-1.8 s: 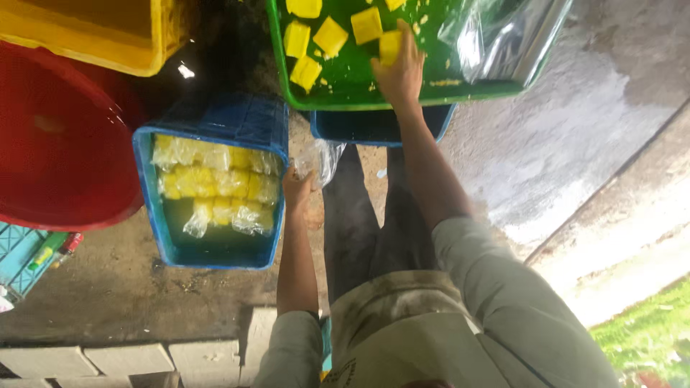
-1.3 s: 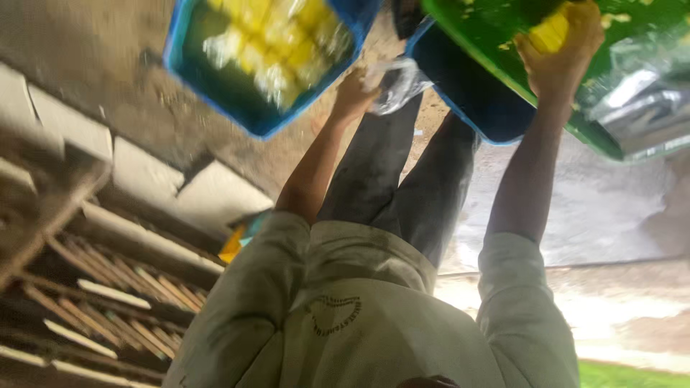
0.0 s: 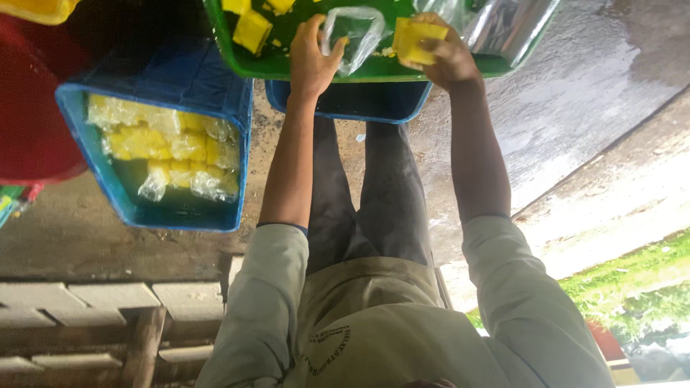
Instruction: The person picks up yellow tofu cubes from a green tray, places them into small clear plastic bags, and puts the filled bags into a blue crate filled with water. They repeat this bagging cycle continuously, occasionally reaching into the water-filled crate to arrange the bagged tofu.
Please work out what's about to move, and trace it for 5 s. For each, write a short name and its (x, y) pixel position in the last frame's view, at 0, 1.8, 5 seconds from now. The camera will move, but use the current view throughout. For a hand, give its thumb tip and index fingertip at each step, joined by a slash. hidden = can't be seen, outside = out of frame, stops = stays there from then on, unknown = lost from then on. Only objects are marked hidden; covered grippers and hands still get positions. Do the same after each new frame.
clear plastic bag: (353, 38) (359, 42) (376, 64)
yellow tofu cubes: (416, 41) (350, 49) (353, 52)
left hand: (345, 34)/(329, 10) (362, 39)/(357, 13) (370, 65)/(366, 39)

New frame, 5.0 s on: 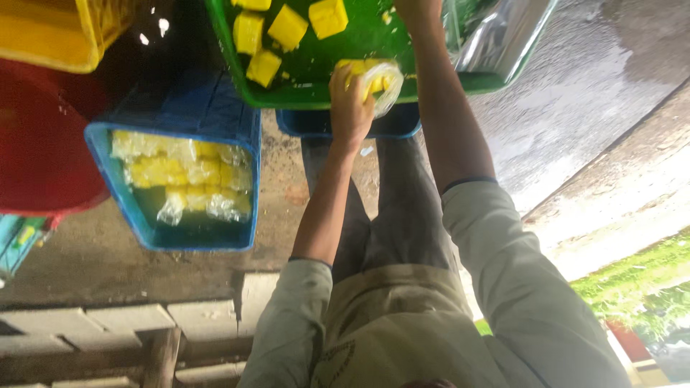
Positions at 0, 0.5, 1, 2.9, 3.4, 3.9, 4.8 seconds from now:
clear plastic bag: (377, 84) (378, 81) (377, 89) (406, 90) stops
yellow tofu cubes: (328, 17) hidden hidden (404, 89) (400, 89) stops
left hand: (372, 85)/(367, 62) (374, 83)/(364, 60) (371, 89)/(368, 55) (401, 103)/(406, 61) (378, 98)/(369, 68) (384, 97)/(384, 86) (384, 94)/(399, 69)

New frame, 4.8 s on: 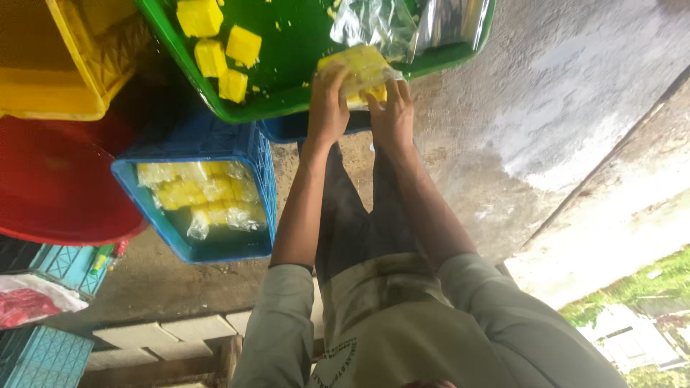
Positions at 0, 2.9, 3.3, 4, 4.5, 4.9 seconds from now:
clear plastic bag: (360, 75) (218, 187) (221, 206) stops
clear plastic bag: (372, 26) (372, 26) (372, 26) (371, 55) (342, 88) (277, 166)
left hand: (343, 87)/(348, 59) (218, 190)/(220, 193) (235, 212)/(221, 224) (340, 39)/(341, 9) (256, 134)/(219, 115) (191, 191)/(162, 177)

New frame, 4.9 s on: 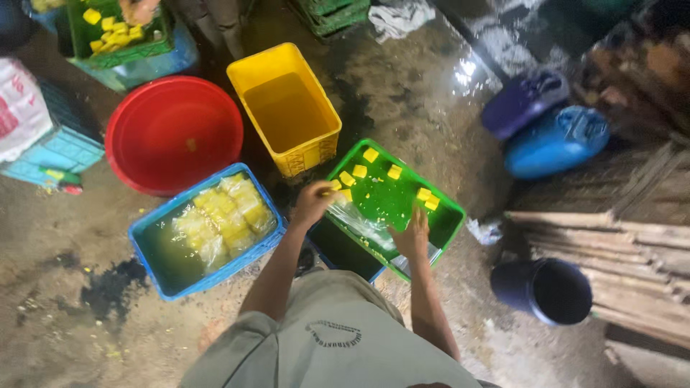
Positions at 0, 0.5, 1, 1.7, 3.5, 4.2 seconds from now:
clear plastic bag: (358, 221) (339, 231) (357, 207) (370, 203) (286, 251) (335, 229)
yellow tofu cubes: (347, 178) (347, 178) (347, 178) (347, 178) hidden (372, 208)
left hand: (341, 197)/(339, 190) (340, 221)/(339, 215) (340, 212)/(345, 195) (361, 198)/(365, 181) (282, 256)/(275, 251) (330, 234)/(328, 227)
right hand: (389, 222)/(408, 201) (351, 222)/(352, 220) (367, 202)/(371, 184) (391, 222)/(387, 201) unknown

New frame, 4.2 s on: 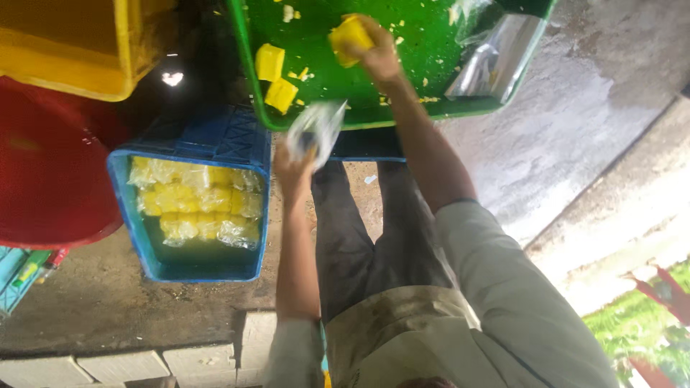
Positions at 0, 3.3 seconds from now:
clear plastic bag: (316, 129) (382, 102)
yellow tofu cubes: (349, 40) (368, 109)
left hand: (316, 139)/(301, 126) (383, 98)/(377, 76)

